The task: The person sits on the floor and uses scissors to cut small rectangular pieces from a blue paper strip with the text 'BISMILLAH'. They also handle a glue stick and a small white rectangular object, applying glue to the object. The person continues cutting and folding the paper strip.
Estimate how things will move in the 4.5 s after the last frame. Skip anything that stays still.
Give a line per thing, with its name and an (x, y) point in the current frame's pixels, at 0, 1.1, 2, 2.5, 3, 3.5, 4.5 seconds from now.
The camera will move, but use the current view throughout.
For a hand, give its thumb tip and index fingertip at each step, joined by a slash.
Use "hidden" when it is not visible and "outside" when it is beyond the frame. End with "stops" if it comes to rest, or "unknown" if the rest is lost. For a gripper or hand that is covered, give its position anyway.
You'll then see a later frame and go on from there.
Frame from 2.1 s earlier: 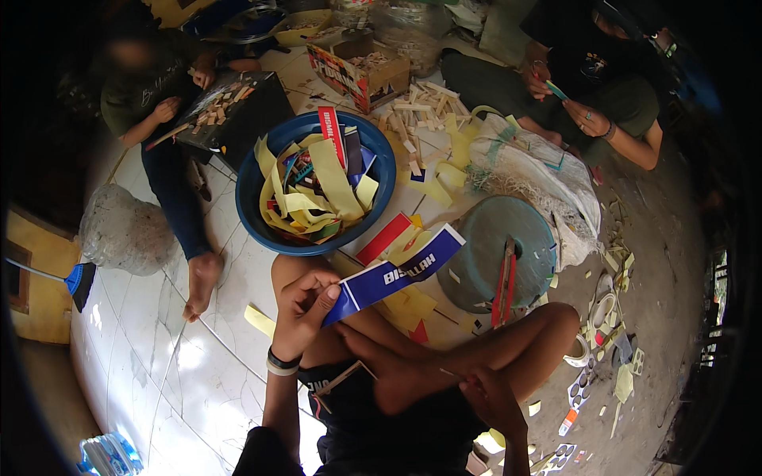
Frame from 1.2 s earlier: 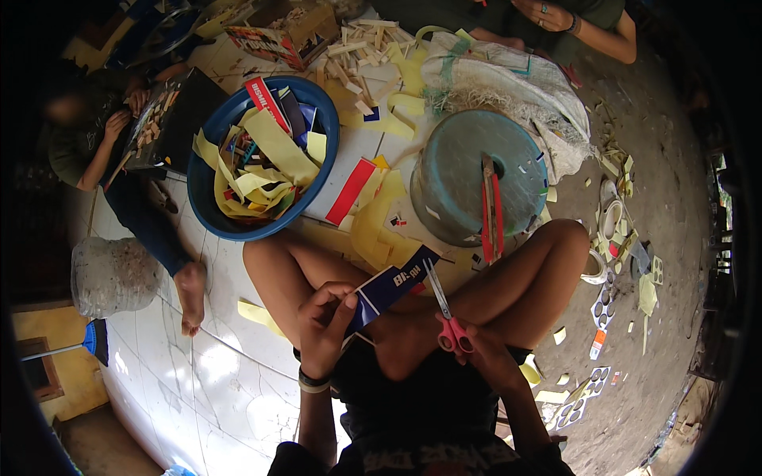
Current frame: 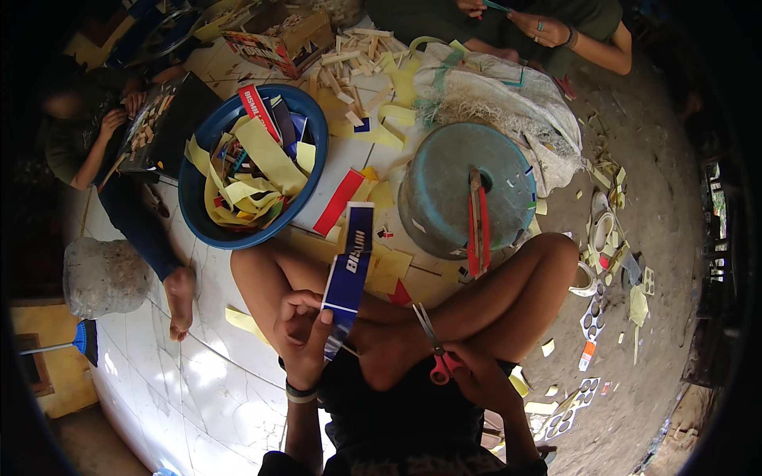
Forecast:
blue BISMILLAH sticker strip: (349, 274) (316, 307) (327, 316) (345, 330) (343, 332) (345, 337) (343, 328)
pink-handled scissors: (437, 351) (419, 365) (415, 367) (403, 355) (403, 352) (402, 353) (434, 365)
plain blue sticker offcut: hidden (394, 278) (415, 265) (432, 289) (423, 280) (420, 280) (407, 284)
left hand: (326, 308)/(319, 296) (341, 322)/(330, 292) (356, 305)/(353, 303) (367, 319)/(366, 318) (367, 324)/(363, 323) (372, 330)/(373, 325) (362, 311)/(363, 309)
right hand: (458, 367)/(440, 346) (412, 395)/(426, 361) (412, 403)/(400, 361) (398, 399)/(390, 350) (401, 395)/(394, 354) (400, 393)/(395, 352) (449, 389)/(448, 345)

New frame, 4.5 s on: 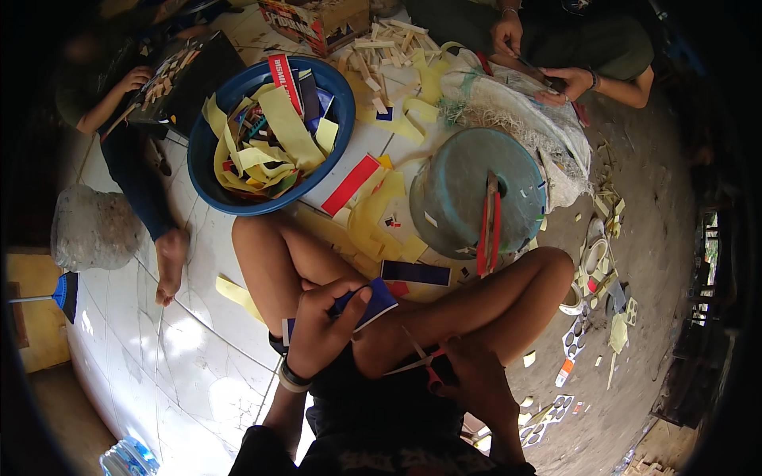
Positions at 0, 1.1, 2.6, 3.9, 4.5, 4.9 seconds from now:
blue BISMILLAH sticker strip: (348, 309) (379, 336) (405, 342) (427, 336) (427, 340) (423, 342)
left hand: (370, 295)/(370, 293) (391, 327)/(387, 315) (384, 337)/(389, 323) (405, 318)/(409, 301) (401, 327)/(401, 317) (402, 335)/(406, 325)
right hand: (438, 385)/(442, 341) (403, 329)/(405, 311) (406, 336)/(407, 325) (432, 319)/(432, 305) (429, 329)/(428, 317) (425, 331)/(423, 317)

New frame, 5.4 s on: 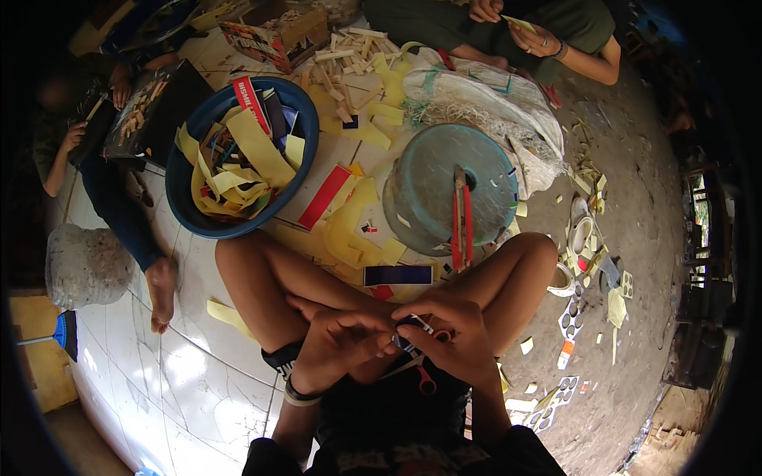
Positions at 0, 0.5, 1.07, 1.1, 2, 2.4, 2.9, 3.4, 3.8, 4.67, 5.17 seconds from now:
blue BISMILLAH sticker strip: (407, 337) (389, 346) (427, 295) (422, 295) (432, 254) (469, 255) (485, 240) (415, 278) (403, 262) (402, 247) (387, 253)
small wooden stick frame: hidden hidden (311, 351) (311, 351) (321, 341) (320, 357) (338, 279) (365, 266) (345, 252) hidden hidden
yellow backing paper strip: hidden hidden (287, 307) (279, 311) (220, 317) stops
left hand: (385, 340)/(392, 328) (378, 338)/(390, 336) (224, 318)/(231, 318) (211, 321)/(218, 322) (305, 357)/(321, 343) (305, 357)/(316, 348) (357, 294)/(327, 263) (372, 272)/(337, 241) (365, 266)/(344, 236) (335, 265)/(348, 231) (343, 237)/(340, 223)
right hand: (400, 332)/(398, 312) (392, 348)/(387, 335) (520, 285)/(519, 280) (531, 274)/(527, 273) (499, 277)/(498, 267) (506, 289)/(511, 273) (517, 288)/(534, 271) (458, 321)/(475, 284) (458, 284)/(469, 256) (451, 279)/(456, 258) (450, 285)/(446, 264)

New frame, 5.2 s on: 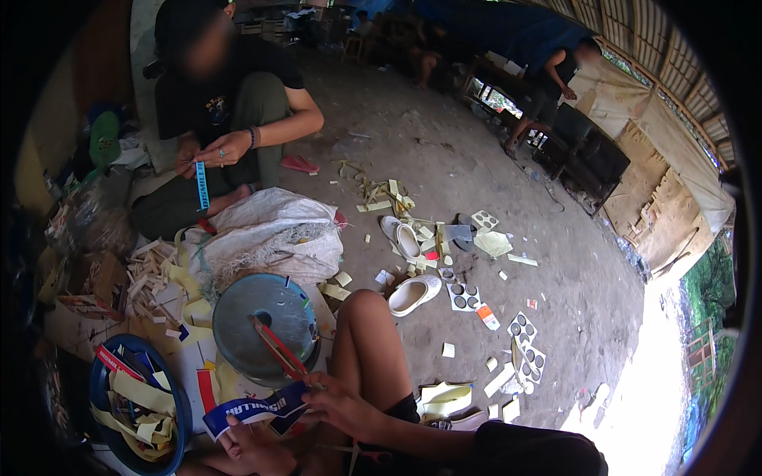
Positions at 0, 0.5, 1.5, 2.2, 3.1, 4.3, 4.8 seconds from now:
blue BISMILLAH sticker strip: (257, 408) (247, 433) (274, 447) (238, 408) (250, 400) (143, 251) (542, 269)
small wooden stick frame: hidden (202, 445) (241, 434) hidden hidden (138, 213) hidden
left hand: (226, 420)/(222, 412) (218, 445)/(194, 438) (235, 434)/(215, 424) (236, 429)/(221, 423) (227, 432)/(220, 422) (73, 338)/(52, 295) (503, 259)/(499, 262)
right hand: (307, 395)/(298, 383) (322, 425)/(308, 396) (291, 416)/(283, 408) (285, 399)/(273, 385) (286, 377)/(284, 367) (403, 146)/(393, 118) (594, 285)/(591, 286)

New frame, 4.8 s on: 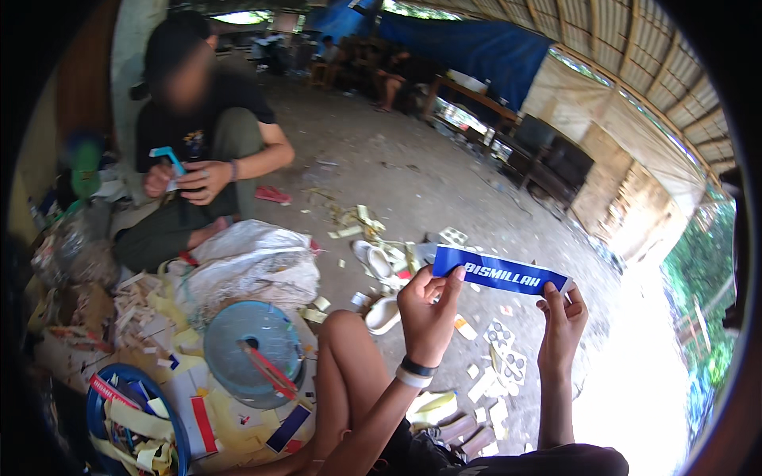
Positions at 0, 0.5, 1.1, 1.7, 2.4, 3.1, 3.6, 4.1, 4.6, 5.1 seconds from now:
blue BISMILLAH sticker strip: (500, 274) (610, 340) (620, 333) (607, 319) (594, 314) (584, 310) (581, 307) stops
small wooden stick frame: hidden hidden (623, 324) (609, 308) (598, 303) (589, 300) (586, 297) (586, 299) stops
left hand: (461, 269)/(460, 272) (581, 332)/(578, 334) (590, 319)/(589, 320) (571, 305)/(571, 304) (558, 296)/(556, 300) (549, 293)/(547, 295) (545, 291)/(543, 294) (543, 292)/(541, 297) stops
right hand: (552, 282)/(550, 283) (648, 356)/(647, 355) (657, 357)/(656, 353) (646, 343)/(644, 342) (635, 339)/(636, 336) (626, 339)/(628, 336) (622, 335)/(624, 339) (622, 335)/(627, 341) (625, 335)/(626, 341) (621, 335)/(621, 333)

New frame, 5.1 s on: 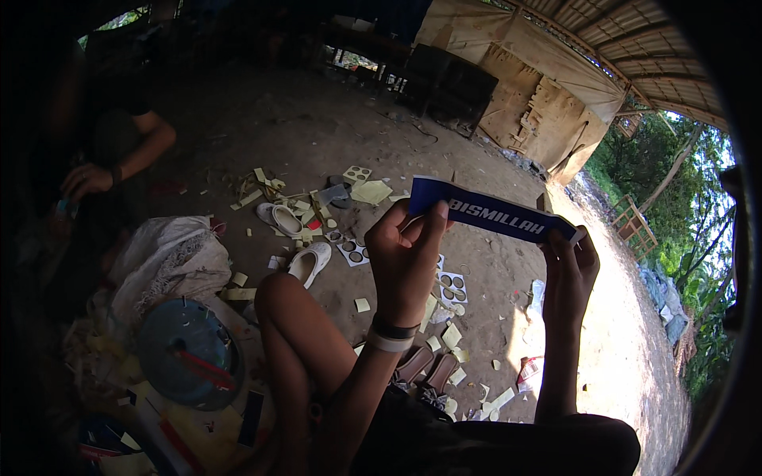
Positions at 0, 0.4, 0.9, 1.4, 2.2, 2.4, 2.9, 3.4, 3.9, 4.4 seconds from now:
blue BISMILLAH sticker strip: (494, 213) (491, 214) (489, 215) (487, 216) (486, 221) (483, 221) (479, 223) (476, 225) stops
small wooden stick frame: (497, 203) (493, 204) (490, 205) (488, 207) (487, 211) (484, 212) (480, 213) (477, 216) stops
left hand: (440, 202)/(442, 210) (435, 203)/(437, 209) (433, 205)/(435, 211) (434, 207)/(434, 212) (434, 212)/(436, 218) (432, 213)/(432, 217) (429, 218)/(429, 218) (429, 223)/(427, 217) (426, 226)/(425, 221) (425, 229)/(423, 224)
right hand: (556, 232)/(555, 231) (554, 233)/(551, 230) (553, 233)/(550, 230) (549, 233)/(547, 237) (548, 236)/(546, 237) (546, 236)/(543, 238) (542, 238)/(542, 243) (541, 240)/(539, 242) stops

